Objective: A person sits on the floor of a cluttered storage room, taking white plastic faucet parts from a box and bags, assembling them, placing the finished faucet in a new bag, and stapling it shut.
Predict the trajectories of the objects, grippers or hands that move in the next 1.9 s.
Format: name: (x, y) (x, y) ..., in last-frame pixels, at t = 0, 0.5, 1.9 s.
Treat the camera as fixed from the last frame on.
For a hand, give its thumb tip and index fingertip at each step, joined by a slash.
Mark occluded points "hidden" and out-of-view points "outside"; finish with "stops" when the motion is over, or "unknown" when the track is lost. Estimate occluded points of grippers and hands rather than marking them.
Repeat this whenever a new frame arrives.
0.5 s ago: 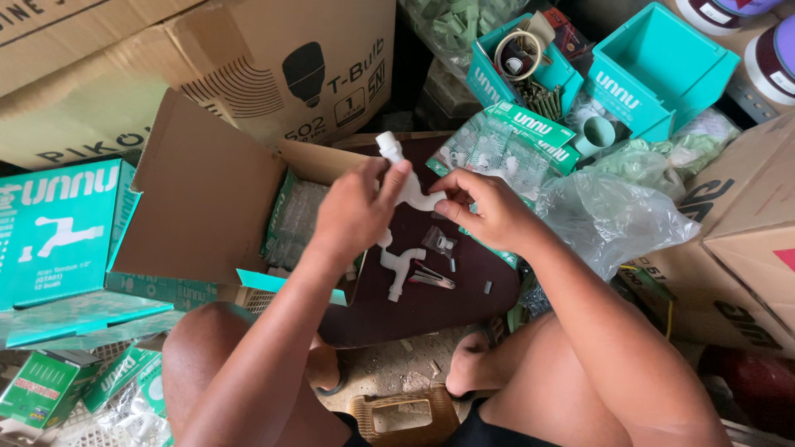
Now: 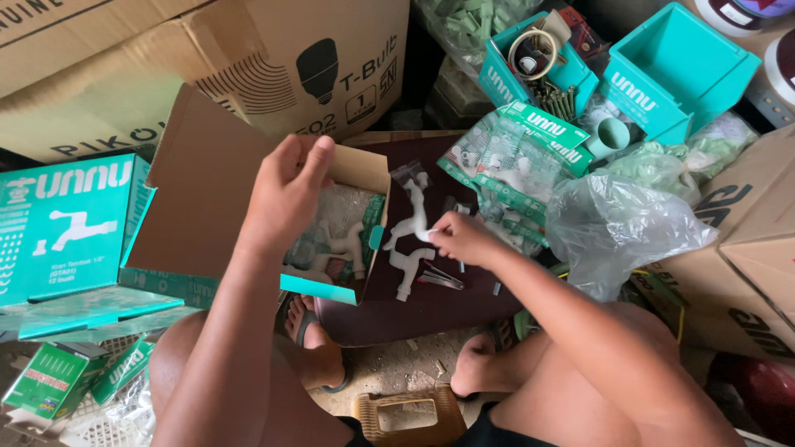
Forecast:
white plastic faucet: (416, 222) (397, 233) (397, 233)
left hand: (329, 140)/(332, 148) (355, 152)/(349, 154) (352, 159)/(344, 158)
right hand: (431, 237)/(434, 232) (469, 235)/(471, 232) (512, 194)/(521, 190)

